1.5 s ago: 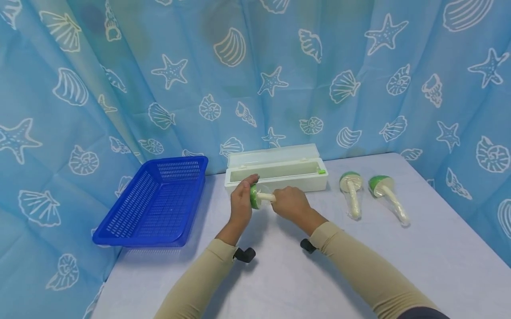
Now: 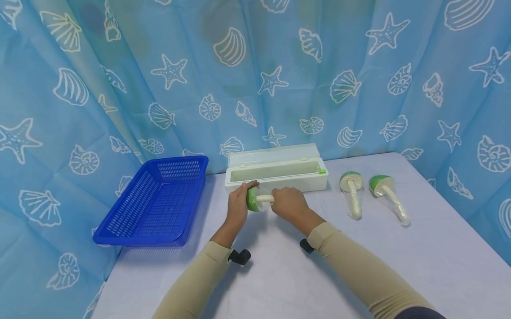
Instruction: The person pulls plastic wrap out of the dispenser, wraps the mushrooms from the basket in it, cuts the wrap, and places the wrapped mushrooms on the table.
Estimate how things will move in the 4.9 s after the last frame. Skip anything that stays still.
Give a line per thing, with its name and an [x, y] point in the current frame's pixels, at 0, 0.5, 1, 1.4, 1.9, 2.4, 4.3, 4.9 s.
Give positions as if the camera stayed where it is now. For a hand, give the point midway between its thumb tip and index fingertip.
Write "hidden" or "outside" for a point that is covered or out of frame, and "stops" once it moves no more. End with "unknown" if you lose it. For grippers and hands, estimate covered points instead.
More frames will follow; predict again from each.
plastic-wrapped green-capped mushroom: [262, 198] [268, 199] [268, 197] [265, 200] [272, 203] [334, 174] hidden [411, 188]
left hand: [256, 181] [259, 182] [261, 191] [256, 190] [260, 194] [248, 201] [238, 205] [239, 206]
right hand: [279, 201] [284, 200] [284, 201] [281, 204] [291, 205] [343, 182] unknown

